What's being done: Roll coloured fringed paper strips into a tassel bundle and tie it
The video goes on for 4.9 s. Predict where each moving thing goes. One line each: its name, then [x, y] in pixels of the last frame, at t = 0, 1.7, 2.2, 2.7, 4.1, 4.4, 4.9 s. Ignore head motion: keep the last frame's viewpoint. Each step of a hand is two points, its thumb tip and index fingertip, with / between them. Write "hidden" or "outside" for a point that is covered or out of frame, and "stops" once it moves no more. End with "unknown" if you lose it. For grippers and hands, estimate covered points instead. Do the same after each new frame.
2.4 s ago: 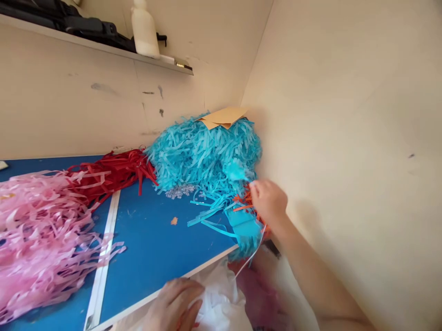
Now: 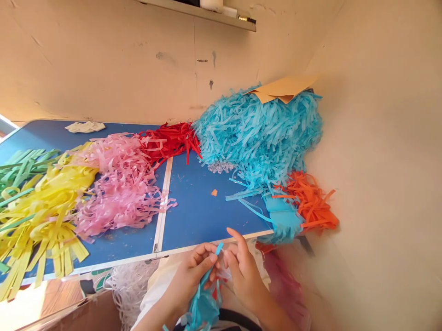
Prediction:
red fringed paper strip: hidden hidden hidden hidden [157, 125] [142, 117] [117, 115]
left hand: [220, 253]/[220, 256] [174, 141]/[170, 137] [162, 138]/[159, 132] [167, 133]/[162, 132] [140, 115]/[143, 117] [106, 79]/[109, 79] [94, 122]/[115, 132]

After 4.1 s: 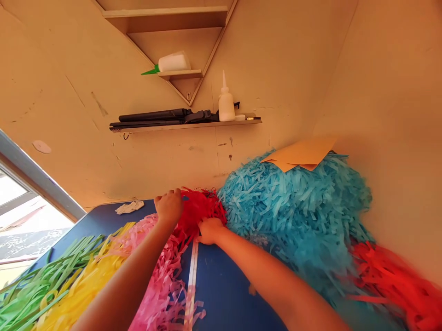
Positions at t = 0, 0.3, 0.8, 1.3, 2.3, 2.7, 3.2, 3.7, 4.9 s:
red fringed paper strip: [189, 202] [178, 201] [162, 228] outside outside outside outside outside outside
left hand: [176, 197]/[178, 197] [157, 180]/[158, 177] [143, 245]/[157, 244] outside outside outside outside/[237, 330] outside [233, 330]/outside
right hand: [194, 241]/[196, 223] [197, 240]/[199, 228] [163, 314]/[152, 278] unknown

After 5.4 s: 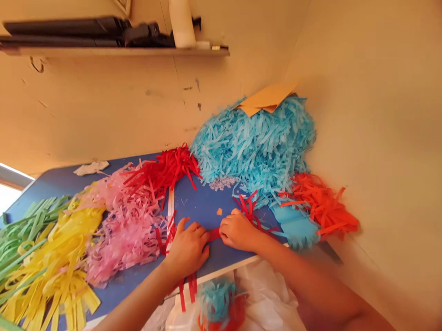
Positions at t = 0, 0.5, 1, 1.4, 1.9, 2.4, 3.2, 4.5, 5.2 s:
red fringed paper strip: [214, 234] [211, 229] [211, 231] [211, 230] [209, 229] [213, 232] [216, 232] [217, 291] [207, 306]
left hand: [207, 242]/[208, 239] [202, 236]/[205, 238] [197, 236]/[198, 240] [197, 231]/[195, 239] [205, 233]/[207, 234] [199, 238]/[206, 236] [201, 234]/[198, 243] [201, 280]/[212, 277] [212, 282]/[217, 280]
right hand: [221, 234]/[223, 235] [219, 228]/[220, 228] [225, 224]/[228, 227] [225, 221]/[229, 223] [215, 224]/[218, 227] [223, 224]/[224, 230] [232, 223]/[234, 226] [212, 274]/[216, 277] [216, 278]/[219, 280]

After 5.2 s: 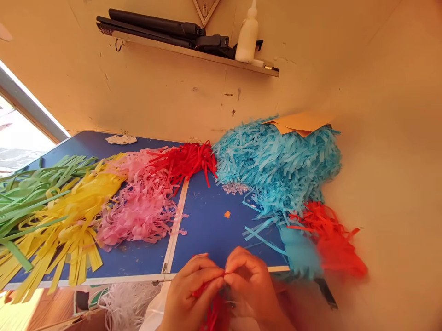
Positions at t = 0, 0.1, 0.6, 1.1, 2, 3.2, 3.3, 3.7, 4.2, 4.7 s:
red fringed paper strip: [212, 299] [207, 302] [205, 299] [217, 325] [219, 326] [228, 326] [232, 323] [252, 330] [242, 322] [236, 329]
white string: hidden hidden hidden hidden hidden [251, 297] [253, 296] [271, 306] [260, 302] [254, 303]
left hand: [220, 277]/[225, 277] [212, 273]/[215, 274] [213, 265]/[211, 278] [223, 281]/[227, 290] [230, 296]/[233, 297] [236, 307]/[234, 314] [239, 308]/[236, 313] [262, 298]/[252, 303] [250, 288]/[241, 287] [243, 287]/[236, 285]
right hand: [224, 275]/[226, 278] [232, 246]/[230, 248] [249, 207]/[244, 209] [233, 283]/[231, 278] [232, 295]/[232, 282] [278, 303]/[274, 299] [285, 311]/[279, 312] [285, 311]/[280, 307] [264, 314]/[262, 314] [259, 299]/[257, 307]

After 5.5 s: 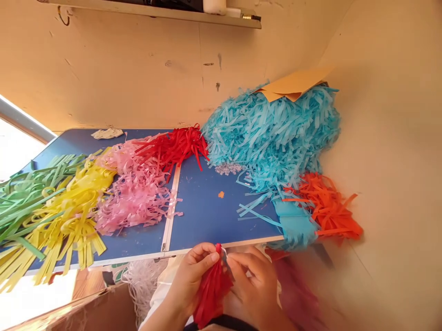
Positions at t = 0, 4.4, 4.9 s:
red fringed paper strip: [212, 289] [184, 271] [184, 271]
pink paper tassel: hidden [140, 124] [171, 149]
left hand: [220, 256]/[215, 254] [125, 123]/[127, 126] [156, 145]/[160, 148]

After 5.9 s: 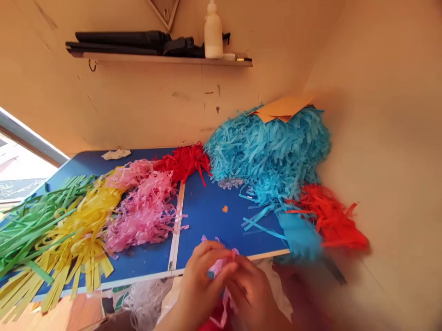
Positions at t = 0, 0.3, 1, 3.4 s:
pink paper tassel: [221, 271] [223, 305] [226, 299] [264, 285]
white string: hidden [245, 258] hidden [293, 220]
left hand: [226, 259]/[227, 256] [230, 265]/[227, 270] [235, 272]/[234, 265] [253, 289]/[253, 260]
right hand: [228, 280]/[218, 284] [243, 272]/[240, 271] [235, 265]/[235, 273] [296, 236]/[296, 247]

